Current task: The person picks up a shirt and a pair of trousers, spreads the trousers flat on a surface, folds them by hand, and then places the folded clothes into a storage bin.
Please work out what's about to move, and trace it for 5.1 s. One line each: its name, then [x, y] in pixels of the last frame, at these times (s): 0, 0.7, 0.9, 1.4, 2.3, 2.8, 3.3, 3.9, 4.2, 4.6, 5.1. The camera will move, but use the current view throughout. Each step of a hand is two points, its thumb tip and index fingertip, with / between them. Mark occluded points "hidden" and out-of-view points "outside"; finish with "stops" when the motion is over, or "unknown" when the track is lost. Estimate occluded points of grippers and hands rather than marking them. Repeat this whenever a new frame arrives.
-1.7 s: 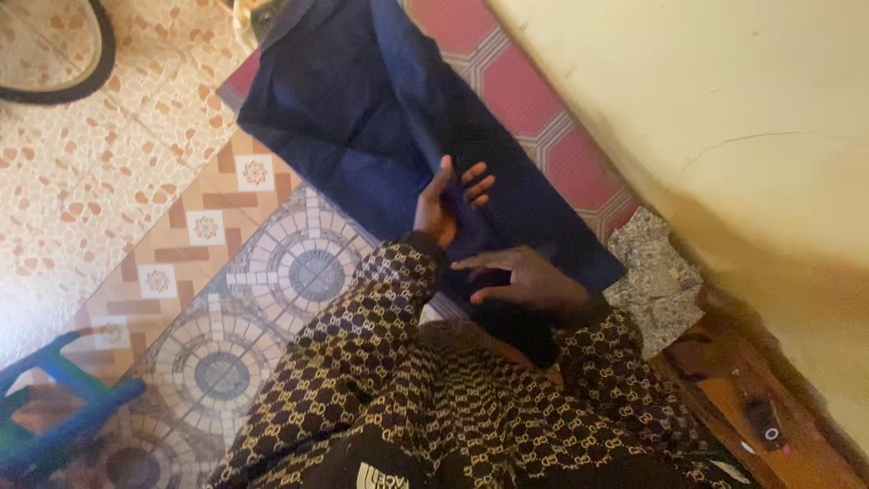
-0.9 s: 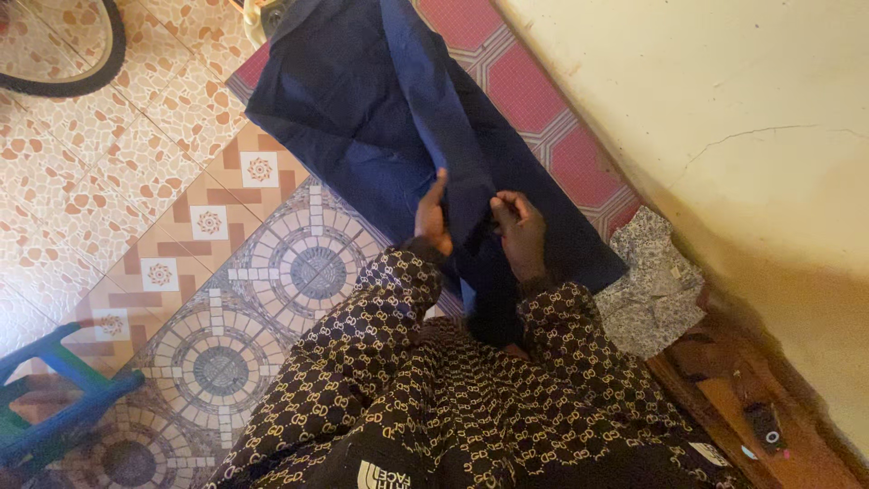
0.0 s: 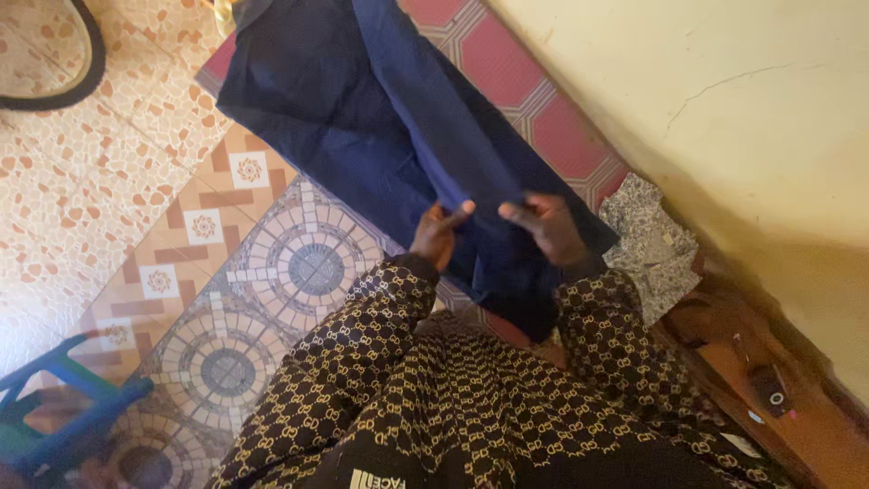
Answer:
navy blue button-up shirt: [405, 147] [403, 148] [399, 150] [394, 148] [402, 140] [415, 144] [405, 139] [394, 144] [392, 141] [388, 135] [394, 131]
left hand: [468, 206]/[469, 190] [506, 229]/[501, 214] [489, 215]/[500, 208] [487, 202]/[496, 194] [432, 141]/[427, 126] [453, 102]/[463, 79] [428, 92]/[411, 64] [411, 133]/[405, 140] [421, 139]/[390, 122] [404, 93]/[375, 61] [380, 32]/[366, 19]
right hand: [505, 208]/[504, 213] [490, 185]/[516, 181] [507, 173]/[539, 188] [566, 211]/[560, 206] [521, 204]/[538, 186] [576, 199]/[577, 199] [567, 220]/[575, 207] [560, 227]/[574, 205] [547, 202]/[593, 167] [520, 200]/[547, 165] [530, 197]/[558, 163]

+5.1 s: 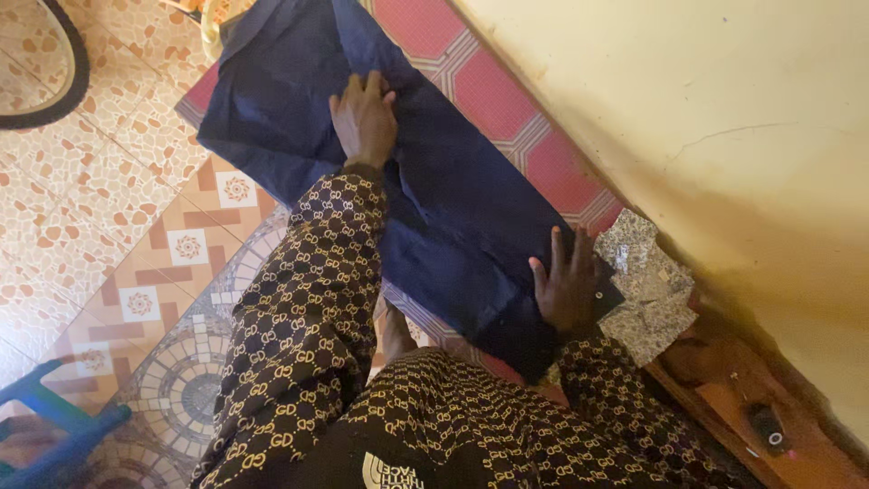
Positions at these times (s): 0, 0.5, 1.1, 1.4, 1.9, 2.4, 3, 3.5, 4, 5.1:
navy blue button-up shirt: [401, 187] [397, 189] [401, 190] [403, 199] [407, 204] [384, 211] [308, 160] [348, 160] [336, 160] [341, 149]
left hand: [391, 92]/[378, 80] [393, 157]/[371, 152] [462, 317]/[423, 313] [477, 312]/[456, 315] [486, 309]/[483, 300] [459, 319]/[471, 310] [308, 223]/[343, 203] [237, 149]/[280, 139] [307, 211]/[290, 216] [319, 179]/[290, 201]
right hand: [534, 257]/[561, 225] [532, 256]/[560, 225] [545, 253]/[566, 231] [539, 269]/[549, 239] [542, 265]/[537, 244] [550, 253]/[540, 230] [421, 158]/[416, 131] [376, 34]/[368, 47] [390, 106]/[397, 85] [369, 111]/[384, 91]

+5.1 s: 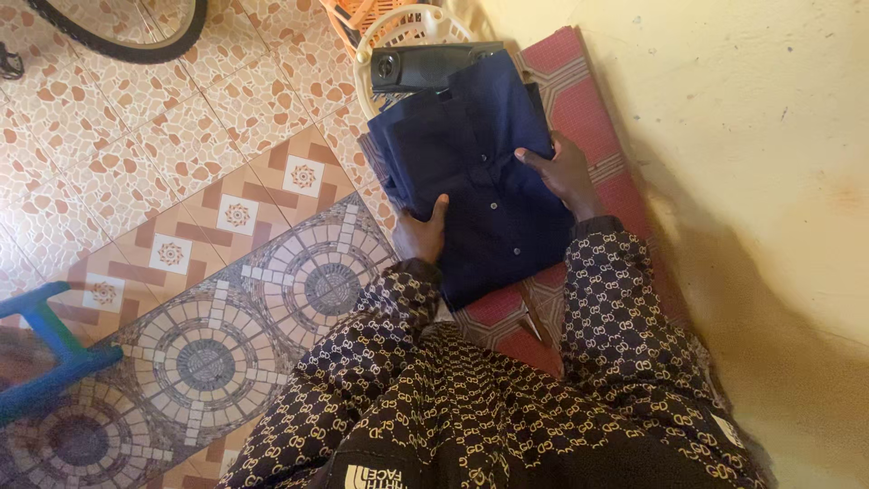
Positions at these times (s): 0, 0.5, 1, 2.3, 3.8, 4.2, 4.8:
navy blue button-up shirt: [472, 177] [497, 159] [498, 188] [493, 220] [168, 365] outside outside
left hand: [443, 197]/[404, 206] [425, 149]/[433, 148] [431, 228]/[423, 232] [437, 219]/[432, 206] [43, 440]/[90, 399] outside outside
right hand: [516, 153]/[531, 138] [569, 137]/[570, 112] [557, 234]/[586, 188] [545, 223]/[548, 203] [234, 301]/[225, 288] outside outside

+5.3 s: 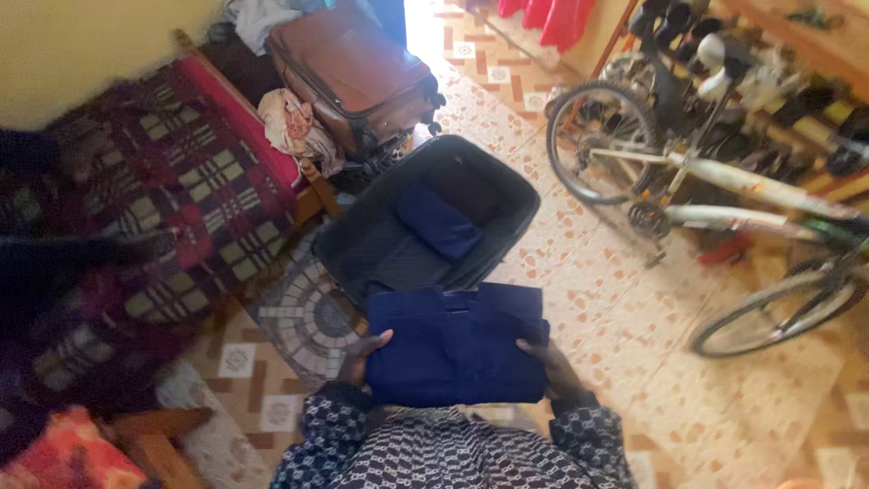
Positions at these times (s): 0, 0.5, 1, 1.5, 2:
navy blue button-up shirt: [456, 346] [410, 306] [428, 260] [449, 168] [439, 166]
left hand: [387, 334]/[401, 333] [361, 283]/[371, 276] [386, 252]/[392, 242] [400, 158]/[409, 152] [420, 157]/[425, 135]
right hand: [521, 343]/[513, 320] [464, 323]/[471, 305] [464, 287]/[469, 271] [485, 199]/[486, 187] [460, 180]/[477, 177]

